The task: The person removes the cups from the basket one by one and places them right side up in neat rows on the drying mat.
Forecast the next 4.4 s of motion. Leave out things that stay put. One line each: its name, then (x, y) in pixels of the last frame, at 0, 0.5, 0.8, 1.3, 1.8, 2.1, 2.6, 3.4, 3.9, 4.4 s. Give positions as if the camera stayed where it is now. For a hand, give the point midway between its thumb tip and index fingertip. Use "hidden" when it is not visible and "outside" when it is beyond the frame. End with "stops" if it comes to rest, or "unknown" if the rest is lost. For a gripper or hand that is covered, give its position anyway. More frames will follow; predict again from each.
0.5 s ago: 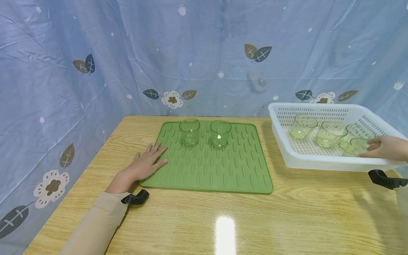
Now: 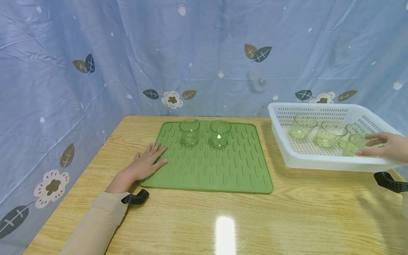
clear green glass cup: hidden hidden (361, 141) (357, 137) (350, 132) (344, 129) (325, 127) (295, 123) (279, 124) (265, 126)

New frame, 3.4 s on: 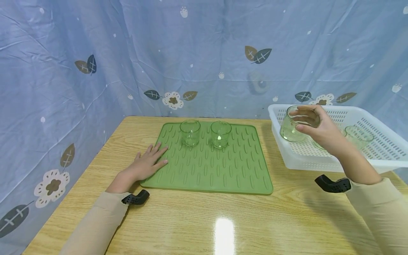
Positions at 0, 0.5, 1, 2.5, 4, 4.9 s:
clear green glass cup: (295, 124) (279, 125) (265, 127) (250, 133) (248, 136) (248, 136)
right hand: (298, 116) (280, 119) (264, 120) (251, 125) (249, 125) (255, 122)

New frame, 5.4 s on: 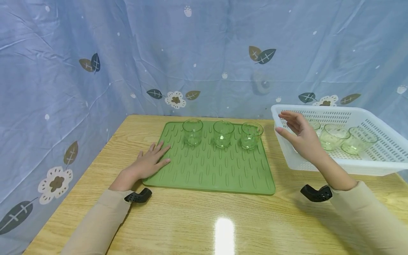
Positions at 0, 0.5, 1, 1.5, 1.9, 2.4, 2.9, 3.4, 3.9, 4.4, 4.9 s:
right hand: (281, 121) (300, 124) (321, 121) (330, 121) (333, 123) (333, 126) (333, 129) (333, 130) (332, 130) (334, 131) (334, 135)

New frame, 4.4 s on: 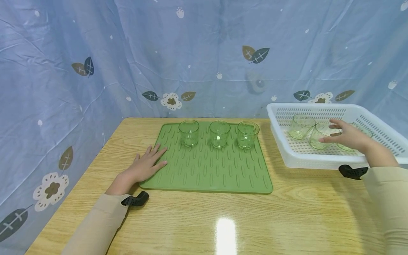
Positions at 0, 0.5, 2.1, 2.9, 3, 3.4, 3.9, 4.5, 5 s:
clear green glass cup: (324, 135) (323, 136) (331, 128) (328, 125) (327, 125) (322, 124) (309, 124) (285, 129) (259, 136)
right hand: (329, 128) (330, 132) (331, 121) (327, 118) (326, 118) (322, 117) (308, 119) (282, 125) (255, 134)

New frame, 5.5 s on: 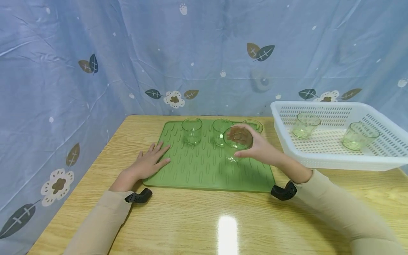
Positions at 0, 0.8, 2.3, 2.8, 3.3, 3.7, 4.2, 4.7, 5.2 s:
clear green glass cup: (237, 143) (209, 151) (184, 164) stops
right hand: (232, 141) (204, 149) (180, 161) (184, 160) (197, 159) (217, 155) (247, 146) (272, 133) (295, 122)

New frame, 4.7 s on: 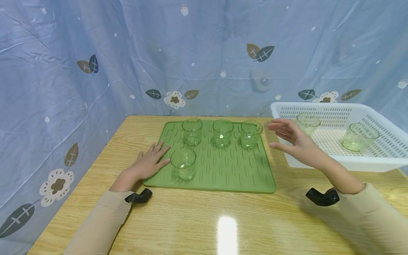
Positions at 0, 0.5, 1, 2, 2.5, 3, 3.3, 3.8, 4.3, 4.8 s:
right hand: (272, 134) (295, 123) (309, 116) (318, 116) (318, 120) (315, 121) (315, 121) (315, 122) (312, 124) (309, 126)

